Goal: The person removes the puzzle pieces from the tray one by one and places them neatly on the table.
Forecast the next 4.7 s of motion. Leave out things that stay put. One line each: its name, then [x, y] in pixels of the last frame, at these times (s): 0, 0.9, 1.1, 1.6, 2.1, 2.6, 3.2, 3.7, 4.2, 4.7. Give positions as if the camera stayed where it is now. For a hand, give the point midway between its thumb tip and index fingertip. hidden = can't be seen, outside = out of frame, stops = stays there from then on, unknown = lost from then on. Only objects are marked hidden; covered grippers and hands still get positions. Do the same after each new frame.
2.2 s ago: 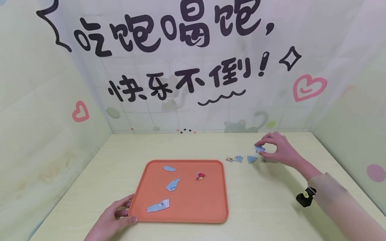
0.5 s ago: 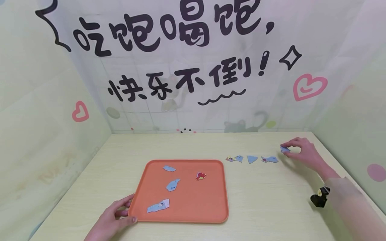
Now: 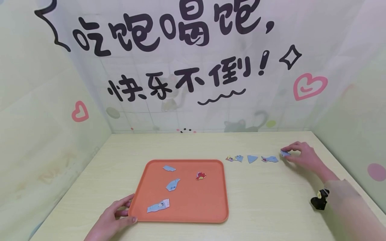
right hand: [275, 153] [276, 159] [276, 159] [276, 159] [276, 159] [269, 150] [244, 136] [225, 139] [209, 144] [197, 155]

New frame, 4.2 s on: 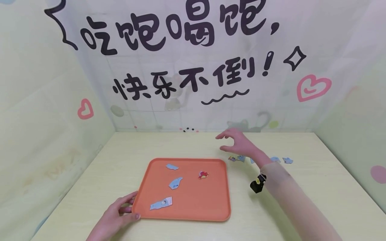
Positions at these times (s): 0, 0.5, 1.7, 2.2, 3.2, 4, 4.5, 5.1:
red puzzle piece: [203, 175] [203, 175] [204, 175] [205, 175] [223, 172] [235, 176] [237, 183] [237, 183]
right hand: [212, 143] [200, 154] [196, 177] [198, 176] [214, 173] [227, 178] [229, 183] [229, 183]

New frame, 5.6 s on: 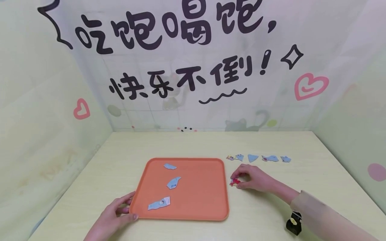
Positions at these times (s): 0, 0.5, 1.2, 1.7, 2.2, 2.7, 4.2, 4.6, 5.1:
narrow light blue puzzle piece: [170, 166] [170, 166] [170, 166] [170, 166] [170, 166] [170, 166] [170, 165] [174, 163] [185, 164]
right hand: [227, 182] [227, 182] [223, 168] [203, 158] [181, 155] [164, 158] [163, 165] [167, 164] [179, 164]

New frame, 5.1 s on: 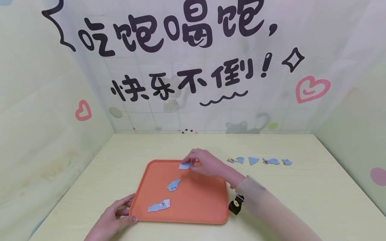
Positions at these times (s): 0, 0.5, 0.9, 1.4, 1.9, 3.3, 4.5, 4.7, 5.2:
narrow light blue puzzle piece: [185, 166] [207, 165] [227, 173] [246, 181] [253, 186] stops
right hand: [179, 166] [200, 166] [219, 173] [239, 181] [246, 184] [247, 184] unknown

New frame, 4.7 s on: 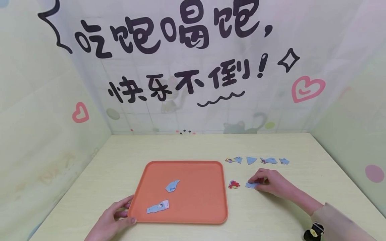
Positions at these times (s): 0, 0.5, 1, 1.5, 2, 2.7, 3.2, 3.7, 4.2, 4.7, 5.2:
wide pointed light blue puzzle piece: [173, 186] [173, 186] [173, 186] [173, 186] [173, 186] [172, 187] [174, 185] [184, 179] [205, 173] [230, 171] [250, 173]
right hand: [244, 184] [240, 180] [216, 167] [184, 166] [161, 181] [163, 189] [165, 187] [173, 181] [194, 174] [219, 172] [238, 174]

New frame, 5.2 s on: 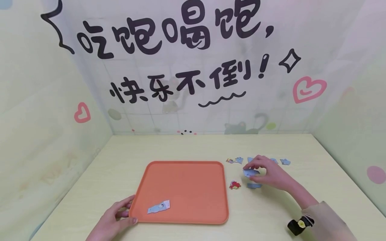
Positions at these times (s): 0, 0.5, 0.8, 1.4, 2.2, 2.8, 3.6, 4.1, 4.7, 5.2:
wide pointed light blue puzzle piece: [251, 173] [264, 179] [270, 182] [274, 183] stops
right hand: [239, 174] [253, 179] [258, 181] [262, 183] [262, 183] [262, 183] [263, 182] [262, 181] [252, 164] [226, 155]

